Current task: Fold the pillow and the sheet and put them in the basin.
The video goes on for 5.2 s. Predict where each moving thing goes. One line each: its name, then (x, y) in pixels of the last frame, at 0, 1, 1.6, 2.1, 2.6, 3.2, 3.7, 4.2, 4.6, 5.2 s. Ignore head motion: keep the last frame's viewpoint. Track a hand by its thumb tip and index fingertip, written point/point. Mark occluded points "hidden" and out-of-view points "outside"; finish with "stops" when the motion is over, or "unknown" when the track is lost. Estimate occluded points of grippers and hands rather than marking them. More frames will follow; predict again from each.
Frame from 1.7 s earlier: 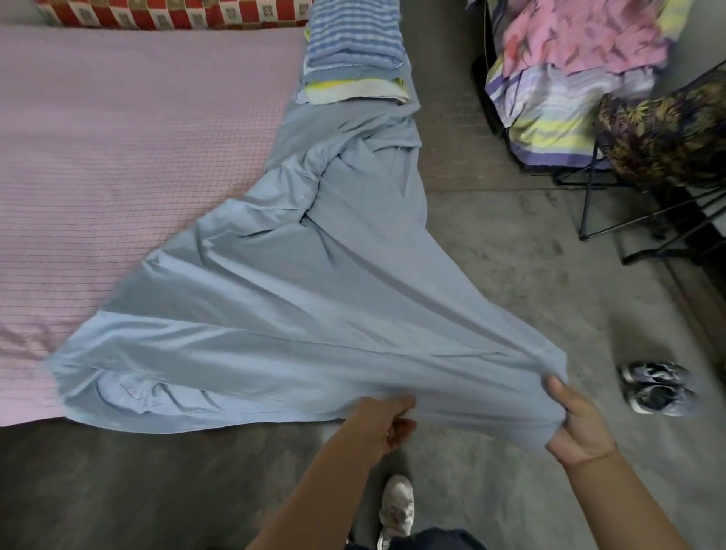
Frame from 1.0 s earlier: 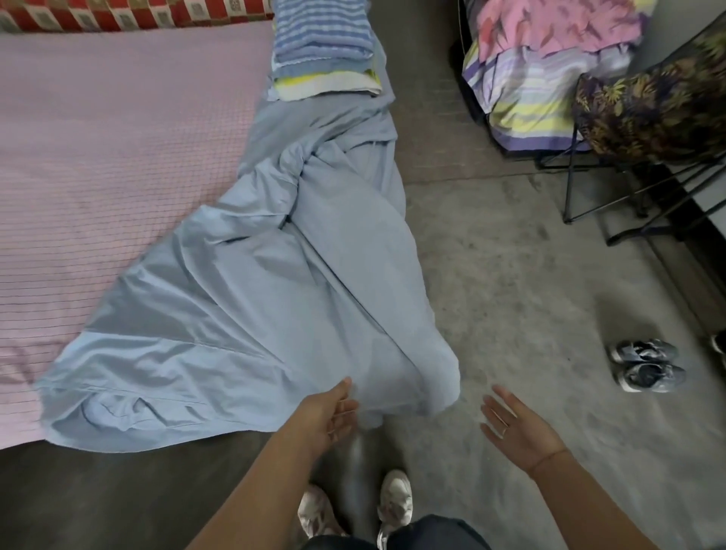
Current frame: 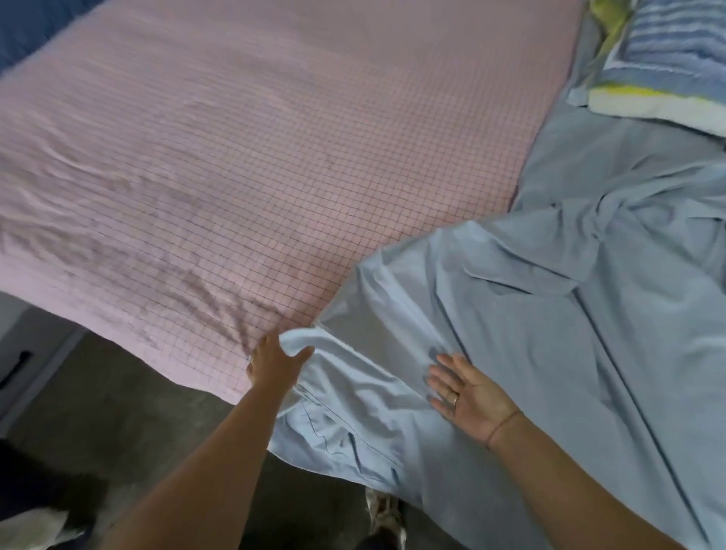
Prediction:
light blue bed sheet: (544, 329) (603, 363) (682, 480) (685, 464) (627, 403) (615, 431) (648, 491) outside outside outside
left hand: (312, 345)/(278, 328) (466, 467)/(458, 452) outside outside (489, 482)/(443, 452) (459, 488)/(439, 480) outside outside outside/(575, 537) (609, 353)/(574, 338)
right hand: (448, 354)/(432, 356) (463, 410)/(450, 408) outside outside outside outside outside outside outside outside

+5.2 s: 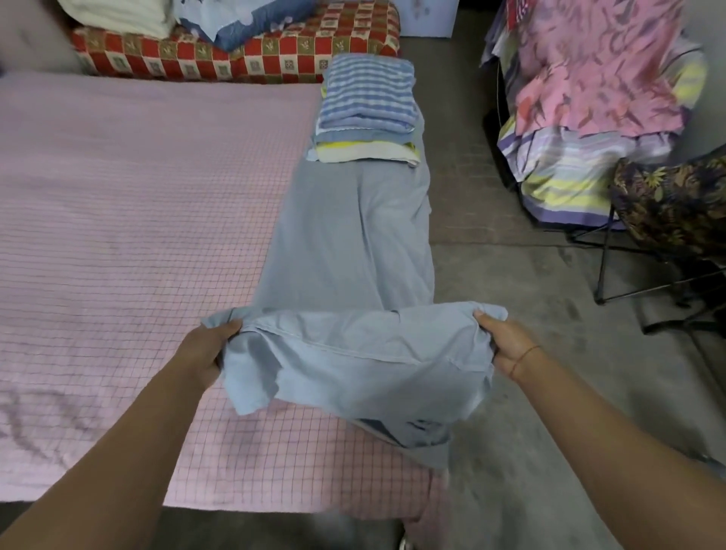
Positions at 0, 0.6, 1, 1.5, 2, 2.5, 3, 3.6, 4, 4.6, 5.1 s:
light blue bed sheet: (357, 295) (355, 269) (356, 267) (348, 262) (349, 264) (347, 267) (349, 269) (367, 227) (392, 208) (378, 190) (361, 199)
left hand: (243, 323)/(241, 321) (270, 265)/(268, 265) (322, 342)/(324, 352) (344, 323)/(351, 331) (317, 273)/(324, 277) (291, 322)/(299, 329) (285, 342)/(291, 352) (267, 257)/(268, 262) (267, 201)/(269, 208) (285, 161)/(287, 162) (288, 229)/(290, 248)
right hand: (471, 313)/(462, 315) (440, 252)/(430, 258) (427, 407)/(427, 400) (442, 379)/(449, 381) (436, 241)/(451, 242) (430, 302)/(426, 307) (425, 358)/(419, 369) (451, 239)/(444, 244) (469, 198)/(455, 204) (444, 159)/(434, 166) (436, 205)/(426, 231)

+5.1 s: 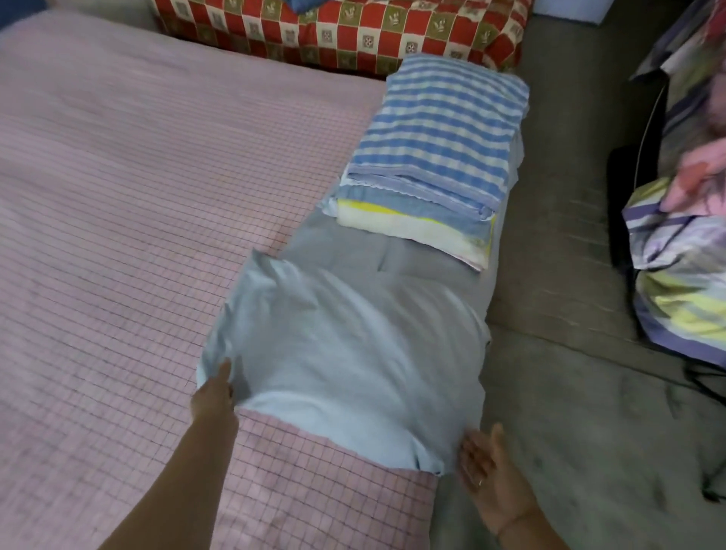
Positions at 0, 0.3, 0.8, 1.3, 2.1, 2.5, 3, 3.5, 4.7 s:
light blue bed sheet: (363, 335) (362, 342) (386, 271) (402, 237) stops
blue and white checked pillow cover: (440, 134) (440, 134) (440, 134) (440, 134) (440, 134) (444, 146) (462, 84) (474, 57) (305, 530)
left hand: (233, 360)/(232, 383) (268, 378)/(276, 384) (279, 248)/(280, 252) (347, 163)/(350, 175) (386, 85)/(390, 101) (414, 85)/(399, 112) outside/(422, 12) outside (194, 462)/(196, 462)
right hand: (482, 411)/(455, 427) (455, 437)/(436, 444) (531, 275)/(523, 278) (550, 209)/(522, 212) (522, 90)/(506, 107) (497, 81)/(490, 113) (529, 6)/(509, 19) outside (408, 521)/(361, 464)

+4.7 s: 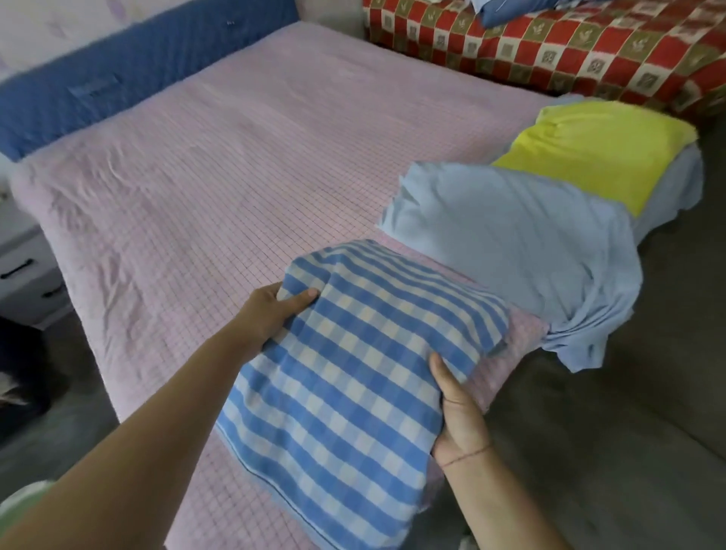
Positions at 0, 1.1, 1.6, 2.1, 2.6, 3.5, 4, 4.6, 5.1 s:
blue and white checked pillow cover: (357, 380) (313, 420) (411, 402) stops
yellow pillow: (596, 153) (596, 153) (596, 153) (596, 153) (596, 153) (571, 190) (597, 150) (681, 66) (602, 170)
left hand: (319, 288)/(316, 296) (235, 412)/(229, 422) (268, 346)/(263, 343) (476, 214)/(463, 227) (546, 128)/(525, 144) (565, 141)/(522, 157) (584, 93)/(572, 100) outside (633, 10)/(615, 11)
right hand: (426, 353)/(409, 343) (247, 489)/(284, 484) (352, 409)/(394, 405) (596, 244)/(592, 266) (659, 165)/(667, 184) (619, 163)/(631, 189) (686, 64)/(655, 101) outside outside

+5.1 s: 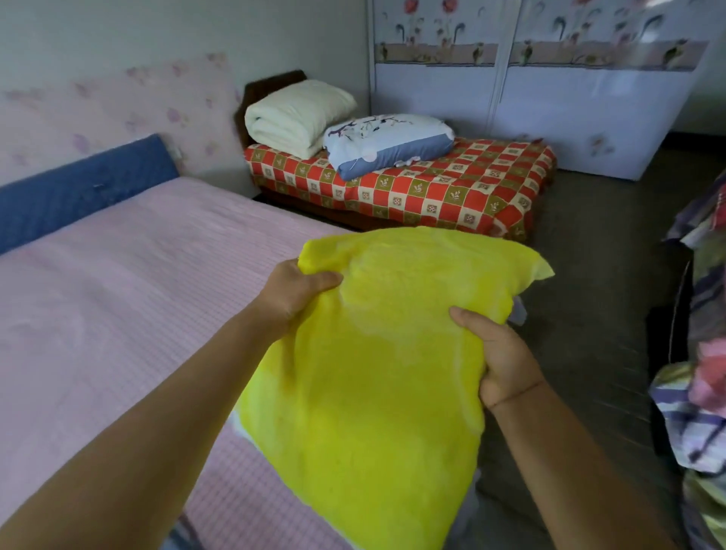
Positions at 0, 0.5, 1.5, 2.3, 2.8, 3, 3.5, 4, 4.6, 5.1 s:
light blue bed sheet: (465, 516) (465, 516) (465, 516) (465, 516) (465, 516) (465, 516) (465, 516) (370, 344) (420, 293) (415, 307)
yellow pillow: (386, 374) outside outside outside outside stops
left hand: (342, 277)/(334, 271) outside/(127, 538) outside outside outside outside/(164, 545) (286, 448)/(291, 468) (296, 386)/(300, 395) (367, 271)/(368, 278) (373, 318)/(371, 337)
right hand: (446, 308)/(447, 294) outside/(290, 549) outside outside outside outside (375, 499)/(372, 513) (403, 450)/(395, 467) (482, 314)/(473, 313) (454, 350)/(437, 374)

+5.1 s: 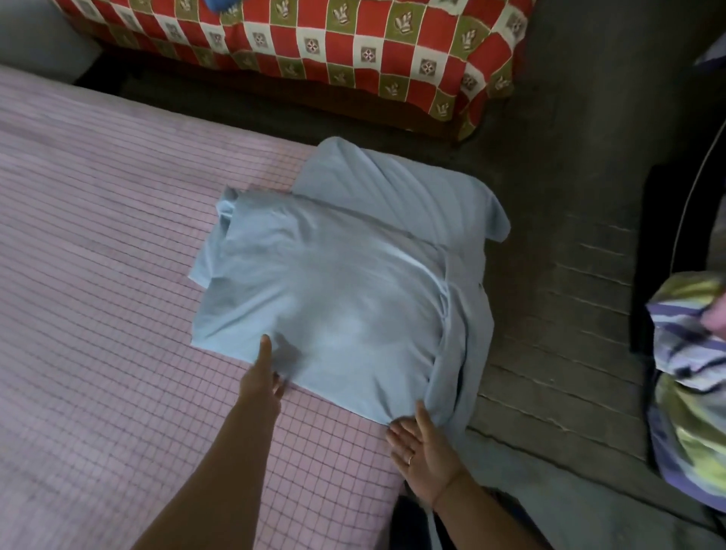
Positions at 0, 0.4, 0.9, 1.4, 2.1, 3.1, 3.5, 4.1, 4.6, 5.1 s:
light blue bed sheet: (346, 289) (349, 285) (343, 274) (292, 381) outside (304, 385) (315, 313) (333, 273) (355, 265) (338, 258)
left hand: (275, 335)/(280, 355) (275, 297)/(289, 301) (238, 283)/(242, 274) (147, 420)/(151, 396) outside (214, 429)/(229, 430) (212, 286)/(232, 279) (278, 306)/(292, 316) (266, 274)/(289, 291) (266, 253)/(292, 262)
right hand: (411, 391)/(386, 417) (448, 376)/(424, 388) (431, 329)/(412, 310) (373, 547)/(349, 454) outside (400, 496)/(371, 504) (447, 326)/(424, 313) (419, 217)/(414, 218) (316, 184)/(336, 185) (276, 181)/(293, 196)

